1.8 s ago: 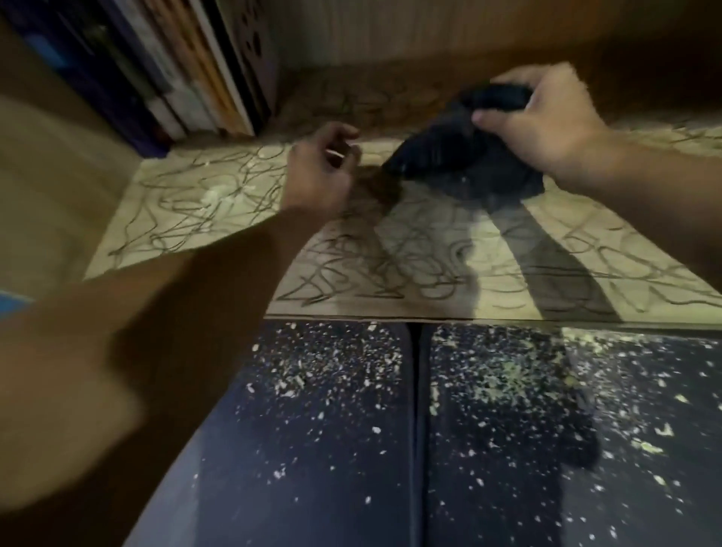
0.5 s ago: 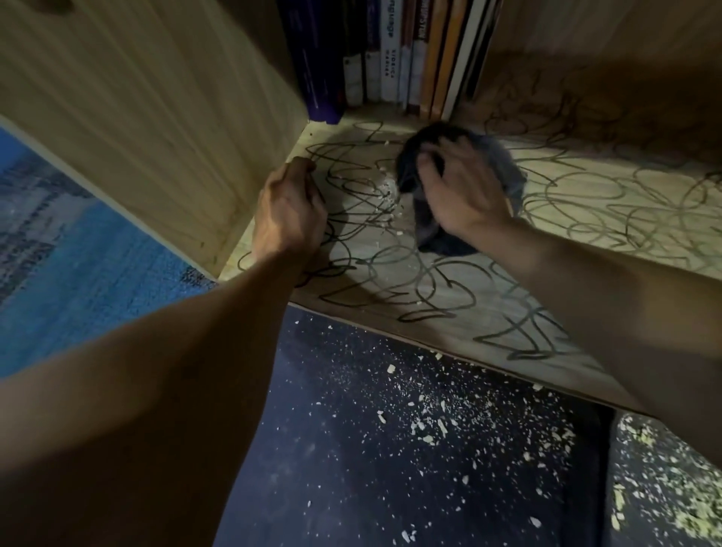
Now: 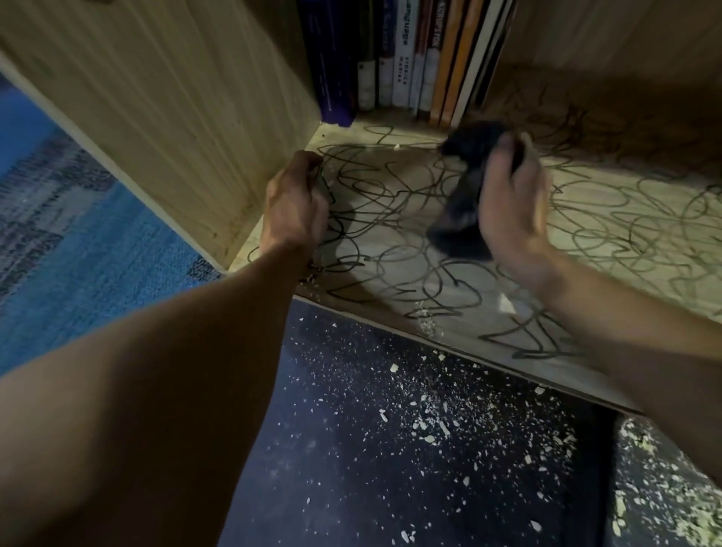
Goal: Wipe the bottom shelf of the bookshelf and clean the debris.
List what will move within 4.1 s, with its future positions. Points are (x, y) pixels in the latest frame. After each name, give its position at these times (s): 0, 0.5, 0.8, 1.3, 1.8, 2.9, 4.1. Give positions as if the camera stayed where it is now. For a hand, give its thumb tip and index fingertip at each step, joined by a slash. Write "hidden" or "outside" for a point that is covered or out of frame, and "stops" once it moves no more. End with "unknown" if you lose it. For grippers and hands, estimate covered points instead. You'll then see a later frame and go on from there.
dark grey cleaning cloth: (474, 192) (397, 158) (364, 191) (321, 314) (456, 201) (445, 321) (641, 389)
left hand: (304, 187)/(318, 155) (297, 185)/(292, 131) (286, 183)/(296, 150) (294, 184)/(317, 163) (285, 195)/(307, 163) (315, 186)/(324, 173) (685, 419)/(685, 382)
right hand: (506, 133)/(481, 144) (364, 114)/(368, 117) (326, 173)/(321, 159) (277, 330)/(280, 322) (436, 158)/(432, 162) (426, 282)/(411, 276) outside

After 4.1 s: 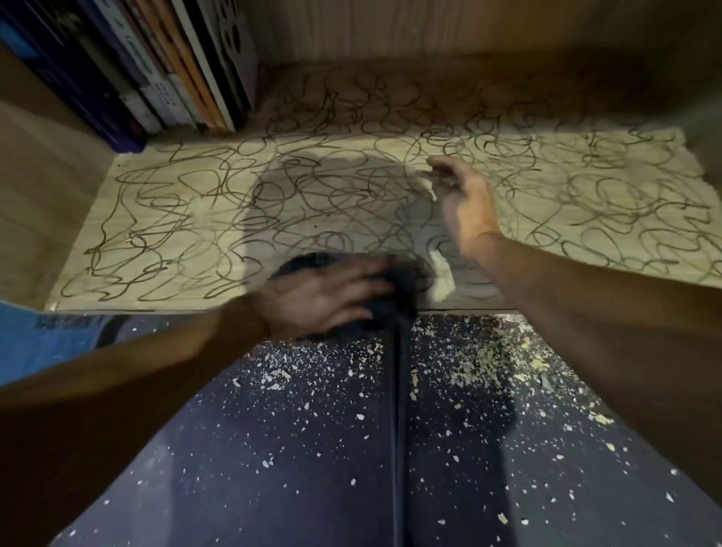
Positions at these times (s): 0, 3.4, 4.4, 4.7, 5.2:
dark grey cleaning cloth: (355, 293) (187, 257) (123, 160) (121, 151) (161, 165)
left hand: (374, 303)/(389, 279) (153, 247)/(162, 244) (147, 228)/(148, 213) (126, 233)/(128, 211) (123, 235)/(130, 219)
right hand: (435, 187)/(425, 165) (184, 265)/(182, 252) (100, 149)/(109, 140) (114, 146)/(104, 134) (105, 168)/(110, 157)

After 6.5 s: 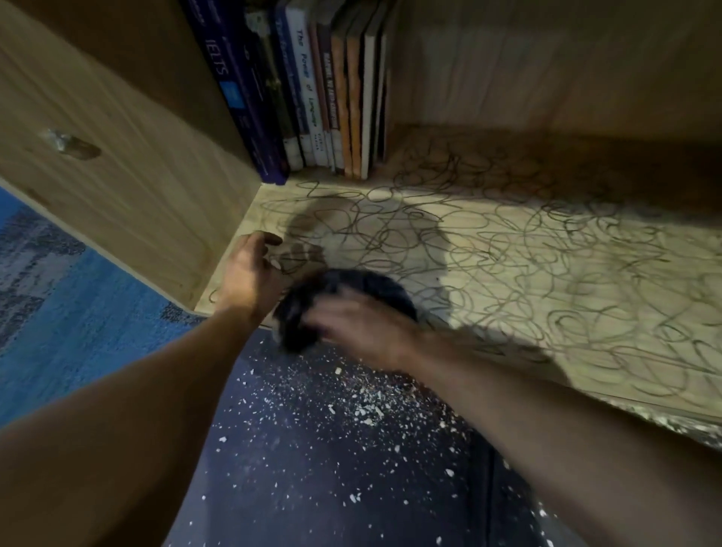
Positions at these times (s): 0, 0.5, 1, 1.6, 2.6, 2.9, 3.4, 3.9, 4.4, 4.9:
dark grey cleaning cloth: (338, 305) (413, 260) (448, 291) (518, 269) (595, 253) (461, 202) (553, 218) (648, 235) outside outside
left hand: (258, 266)/(276, 238) (412, 248)/(406, 239) (479, 337)/(479, 320) (502, 285)/(495, 262) (616, 196)/(577, 198) (498, 197)/(473, 181) unknown
right hand: (309, 343)/(288, 332) (423, 230)/(414, 230) (520, 263)/(510, 248) (569, 279)/(551, 268) outside (625, 256)/(615, 243) (596, 207)/(625, 177) outside outside outside

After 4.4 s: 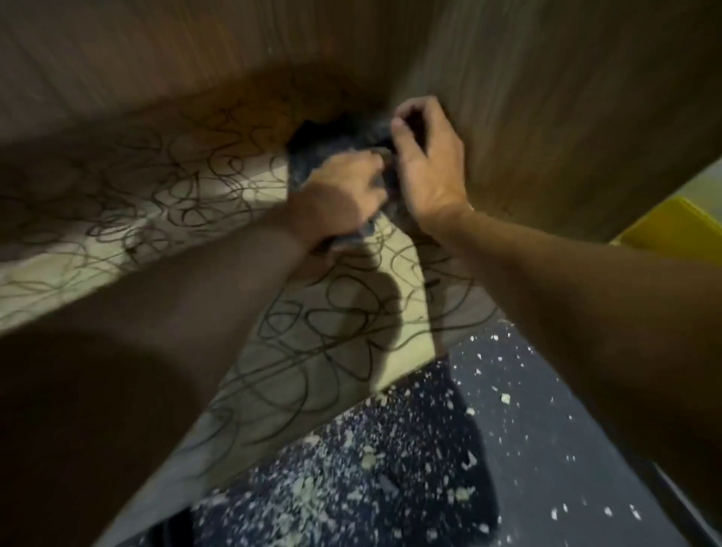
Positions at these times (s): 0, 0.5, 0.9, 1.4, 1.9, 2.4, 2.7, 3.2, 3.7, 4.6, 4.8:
dark grey cleaning cloth: (338, 169) (380, 323) (356, 207) (397, 265) (450, 306) (444, 262) (461, 277) (465, 294) (509, 319) (438, 250) (451, 296)
left hand: (381, 220)/(378, 211) (400, 286)/(407, 291) (415, 189)/(409, 189) (477, 290)/(476, 219) (285, 274)/(264, 257) (314, 286)/(281, 278) (308, 282)/(273, 270) (321, 279)/(280, 272) (318, 281)/(280, 271) (317, 279)/(283, 271) (316, 282)/(282, 277)
right hand: (395, 124)/(391, 123) (431, 259)/(405, 234) (463, 268)/(454, 234) (477, 258)/(468, 187) (393, 287)/(407, 220) (399, 249)/(416, 191) (411, 259)/(419, 200) (399, 284)/(406, 212) (450, 330)/(447, 244) (381, 240)/(387, 189) (361, 287)/(370, 223)

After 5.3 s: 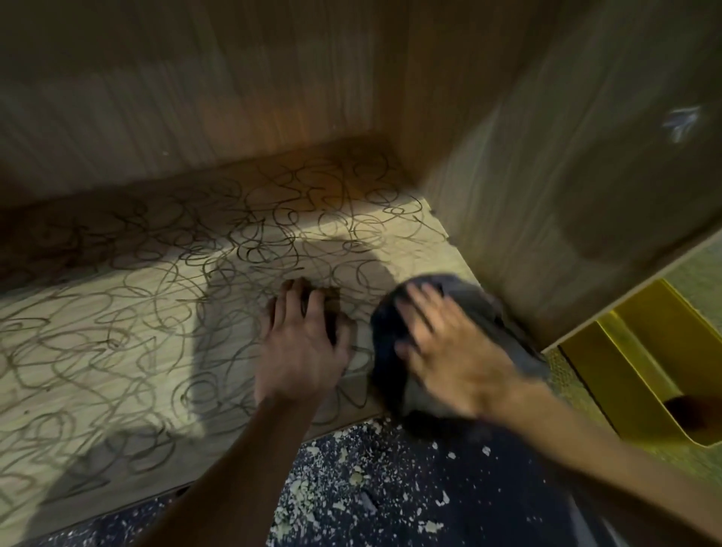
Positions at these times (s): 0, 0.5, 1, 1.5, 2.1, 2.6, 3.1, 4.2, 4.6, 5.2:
dark grey cleaning cloth: (449, 352) (430, 280) (405, 252) (412, 255) (416, 281) (425, 337) (430, 278) (421, 350) (428, 343) (390, 343)
left hand: (341, 319)/(316, 307) (325, 341)/(317, 292) (332, 332)/(321, 291) (330, 314)/(321, 306) (326, 315)/(318, 307) (329, 314)/(320, 304) (327, 324)/(316, 293) (268, 327)/(266, 315) (266, 330)/(267, 318) (264, 343)/(265, 319)
right hand: (403, 335)/(405, 286) (388, 255)/(402, 222) (372, 229)/(394, 200) (377, 232)/(402, 206) (367, 262)/(382, 226) (367, 327)/(354, 305) (386, 262)/(386, 230) (364, 331)/(369, 287) (368, 324)/(371, 284) (326, 333)/(320, 290)

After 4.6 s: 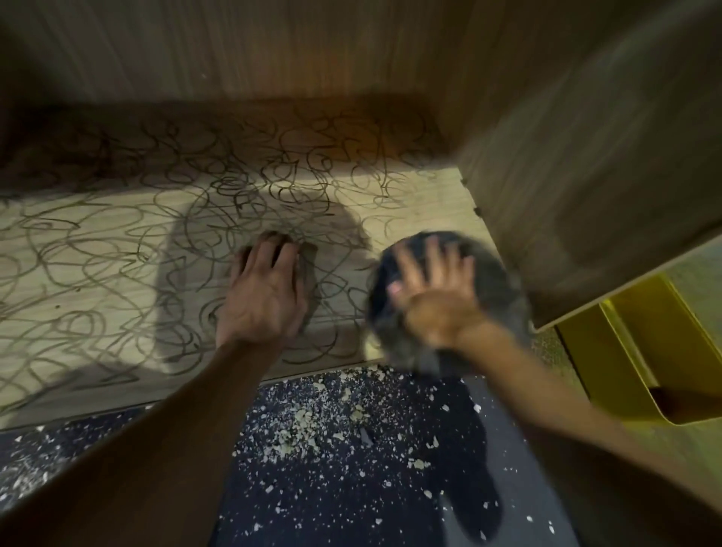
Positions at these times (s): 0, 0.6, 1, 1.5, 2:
dark grey cleaning cloth: (446, 302) (411, 296) (407, 271) (398, 225) (401, 268)
right hand: (392, 276)/(398, 240) (353, 277)/(350, 237) (358, 246)/(358, 213) (352, 203)/(360, 173) (349, 242)/(354, 213)

